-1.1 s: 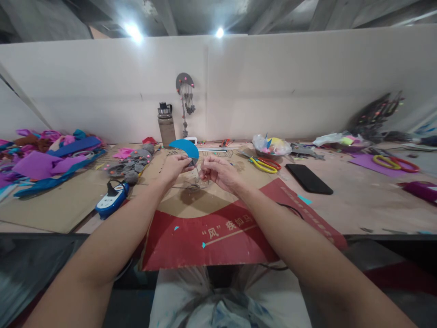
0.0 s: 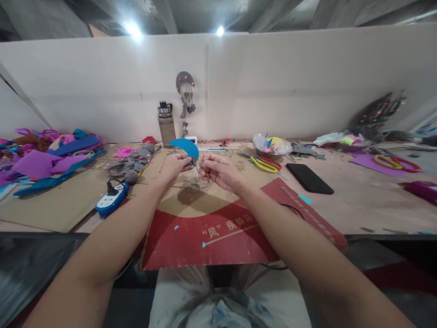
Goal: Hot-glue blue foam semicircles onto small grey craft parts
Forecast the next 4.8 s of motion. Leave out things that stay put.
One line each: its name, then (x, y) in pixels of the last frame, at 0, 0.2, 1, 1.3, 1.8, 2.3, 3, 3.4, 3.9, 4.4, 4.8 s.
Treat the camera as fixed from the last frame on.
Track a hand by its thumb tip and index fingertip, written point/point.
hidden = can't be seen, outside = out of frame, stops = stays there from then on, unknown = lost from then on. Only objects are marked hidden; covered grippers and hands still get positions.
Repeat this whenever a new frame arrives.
dark blue hot glue gun: hidden (212, 165) (228, 147) (220, 141) (219, 144) (219, 144) (207, 154) stops
right hand: (202, 161)/(207, 165) (211, 157)/(215, 163) (224, 160)/(224, 159) (217, 156)/(216, 145) (220, 156)/(218, 146) (221, 155)/(219, 143) (210, 164)/(207, 153) stops

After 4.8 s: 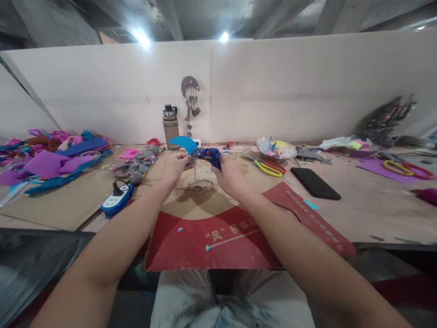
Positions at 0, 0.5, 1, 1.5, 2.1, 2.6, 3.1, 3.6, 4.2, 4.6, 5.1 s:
blue foam crescent with grey part and cord: (184, 143) (183, 143) (183, 143) (182, 142) (195, 143) (198, 144) (198, 144) (199, 143) (201, 146) (208, 147) (211, 147)
dark blue hot glue gun: (211, 156) (213, 156) (213, 155) (221, 152) (238, 170) stops
left hand: (194, 156)/(193, 159) (192, 154)/(190, 158) (191, 154)/(189, 157) (189, 153)/(187, 155) (197, 156)/(198, 155) (204, 156)/(203, 159) (204, 156)/(203, 158) (205, 156)/(205, 158) (205, 157)/(203, 159) (212, 163)/(208, 158) (206, 156)/(206, 160)
right hand: (215, 166)/(213, 156) (215, 165)/(214, 155) (216, 165)/(215, 155) (219, 164)/(221, 154) (206, 163)/(211, 161) (210, 156)/(211, 159) (213, 154)/(214, 159) (213, 156)/(214, 160) (211, 157)/(212, 162) (211, 156)/(211, 160) (208, 158)/(210, 159)

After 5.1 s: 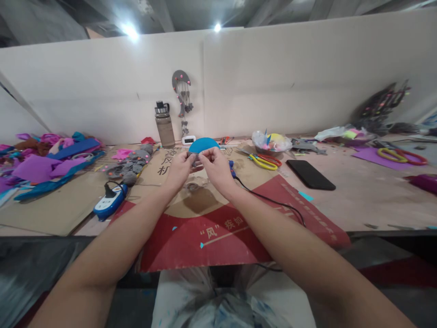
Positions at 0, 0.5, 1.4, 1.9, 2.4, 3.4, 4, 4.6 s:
blue foam crescent with grey part and cord: (203, 144) (206, 146) (207, 146) (207, 145) (207, 144) (210, 146) (187, 146) (190, 144)

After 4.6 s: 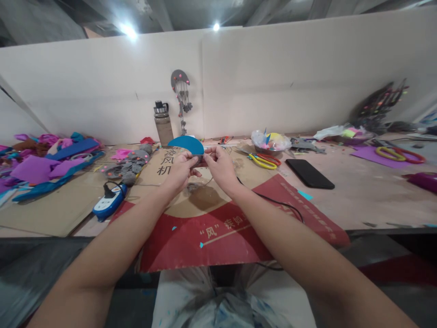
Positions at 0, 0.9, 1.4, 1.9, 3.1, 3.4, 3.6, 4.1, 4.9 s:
blue foam crescent with grey part and cord: (189, 144) (191, 141) (193, 145) (201, 148) (194, 141) (188, 141) (189, 142) (191, 149) (189, 148)
left hand: (202, 156)/(198, 156) (200, 154)/(196, 155) (200, 154)/(199, 158) (206, 162)/(202, 160) (186, 153)/(185, 156) (181, 152)/(180, 154) (181, 151)/(181, 154) (182, 157)/(181, 158) (182, 155)/(180, 158)
right hand: (205, 154)/(205, 153) (206, 153)/(205, 156) (205, 153)/(205, 156) (203, 156)/(202, 159) (200, 161)/(202, 162) (204, 158)/(206, 160) (200, 161)/(202, 164) (192, 182)/(193, 181) (190, 186)/(187, 188)

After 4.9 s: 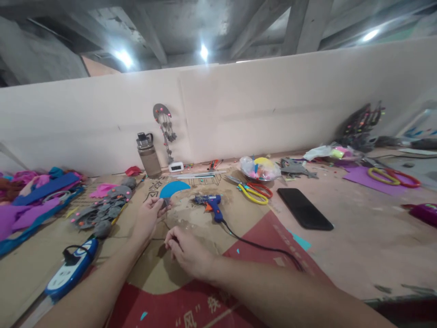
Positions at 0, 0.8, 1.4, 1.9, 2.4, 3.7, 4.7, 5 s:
dark blue hot glue gun: (212, 204) (212, 204) (212, 204) (212, 204) (212, 204) (212, 204) (211, 197) (212, 185)
right hand: (172, 241)/(167, 246) (174, 251)/(172, 256) (158, 268)/(157, 264) (158, 276)/(158, 270) (158, 277)/(161, 272) (164, 257)/(157, 256) (214, 205)/(215, 206) (209, 197)/(208, 190)

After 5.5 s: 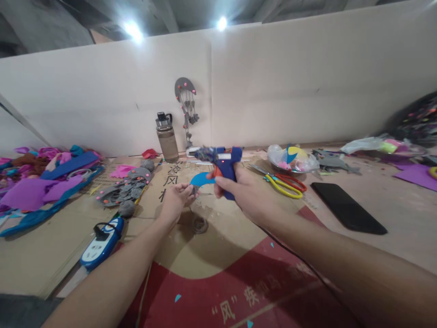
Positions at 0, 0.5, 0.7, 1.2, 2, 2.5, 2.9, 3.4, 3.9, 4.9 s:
dark blue hot glue gun: (222, 162) (220, 183) (218, 188) stops
right hand: (217, 177)/(213, 173) (220, 195)/(217, 192) (217, 198)/(213, 189) (217, 199)/(212, 189) (217, 201)/(212, 193) (218, 200)/(212, 192) (219, 200)/(213, 192) stops

